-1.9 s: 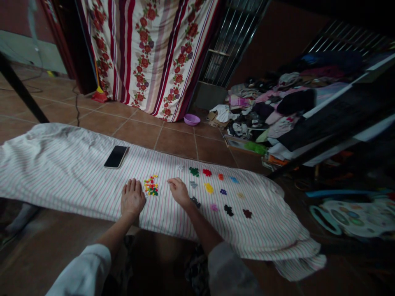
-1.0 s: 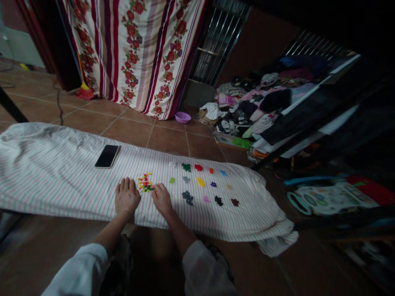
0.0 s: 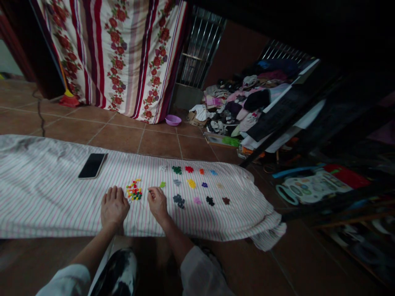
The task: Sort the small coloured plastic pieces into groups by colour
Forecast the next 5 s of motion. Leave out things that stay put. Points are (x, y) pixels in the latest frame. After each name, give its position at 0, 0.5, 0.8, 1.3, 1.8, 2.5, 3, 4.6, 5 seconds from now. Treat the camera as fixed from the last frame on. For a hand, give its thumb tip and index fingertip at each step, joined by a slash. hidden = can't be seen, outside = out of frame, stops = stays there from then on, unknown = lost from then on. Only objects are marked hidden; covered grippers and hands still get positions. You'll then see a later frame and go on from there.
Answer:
small green plastic piece: (149, 191) (180, 171) (182, 170) (181, 171) (181, 172) hidden hidden hidden hidden
small red plastic piece: hidden hidden hidden hidden hidden hidden (140, 192) hidden (193, 171)
right hand: (151, 194)/(148, 190) (182, 175)/(179, 171) (184, 174)/(181, 170) (183, 174)/(181, 170) (187, 176)/(185, 173) (145, 194)/(139, 193) (144, 195)/(139, 191) unknown

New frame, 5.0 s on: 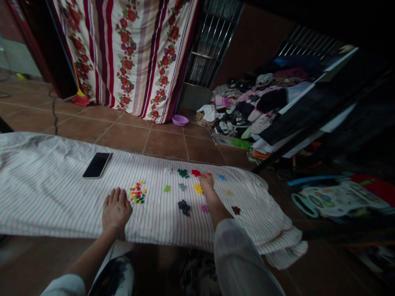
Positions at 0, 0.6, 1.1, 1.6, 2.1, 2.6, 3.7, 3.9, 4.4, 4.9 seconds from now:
small yellow plastic piece: (144, 183) (144, 183) (144, 183) (144, 183) (144, 180) (146, 180) (186, 182) (196, 185) stops

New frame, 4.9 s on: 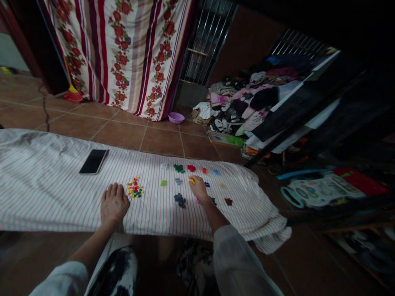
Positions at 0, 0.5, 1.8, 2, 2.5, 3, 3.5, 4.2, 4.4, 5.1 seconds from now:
small yellow plastic piece: hidden hidden (144, 189) (151, 186) (197, 184) (197, 184) (197, 184) (196, 183) hidden hidden
right hand: (191, 182)/(188, 180) (177, 177)/(174, 175) (147, 194)/(144, 191) (154, 191)/(150, 188) (199, 186)/(196, 184) (200, 187)/(196, 183) (200, 188)/(195, 182) (200, 185)/(196, 182) (198, 184)/(194, 180) (146, 188)/(141, 184)

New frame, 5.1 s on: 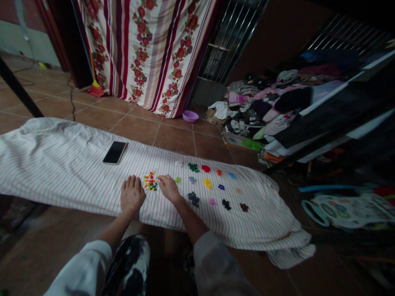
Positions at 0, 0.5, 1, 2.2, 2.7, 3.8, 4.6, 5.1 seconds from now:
small yellow plastic piece: hidden (156, 180) (166, 177) (209, 183) hidden hidden hidden hidden
right hand: (161, 183)/(156, 179) (160, 182)/(156, 181) (167, 180)/(165, 178) (214, 184)/(209, 182) (192, 182)/(188, 179) (153, 187)/(150, 187) (153, 185)/(151, 187) (154, 185)/(152, 184)

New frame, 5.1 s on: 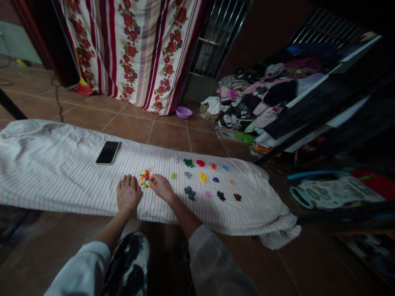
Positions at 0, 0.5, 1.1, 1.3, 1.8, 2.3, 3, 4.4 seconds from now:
small tan plastic piece: (149, 180) (170, 179) (227, 183) (234, 183) (233, 182) (228, 180) (230, 181) hidden
right hand: (150, 182)/(149, 182) (172, 182)/(169, 179) (229, 184)/(226, 181) (238, 185)/(233, 182) (233, 183)/(232, 181) (230, 182)/(228, 180) (232, 181)/(231, 178) (155, 183)/(151, 180)

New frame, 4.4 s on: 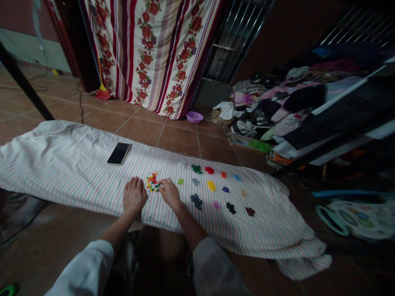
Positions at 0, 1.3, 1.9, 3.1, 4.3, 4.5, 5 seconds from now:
small green plastic piece: (159, 186) (165, 195) (168, 202) hidden hidden hidden hidden
left hand: (142, 188)/(142, 181) (143, 202)/(140, 189) (142, 218)/(142, 203) (140, 212)/(140, 203) (140, 210)/(141, 206) (141, 210)/(142, 205) (142, 209)/(142, 200)
right hand: (161, 187)/(157, 184) (167, 199)/(164, 195) (170, 209)/(166, 206) unknown

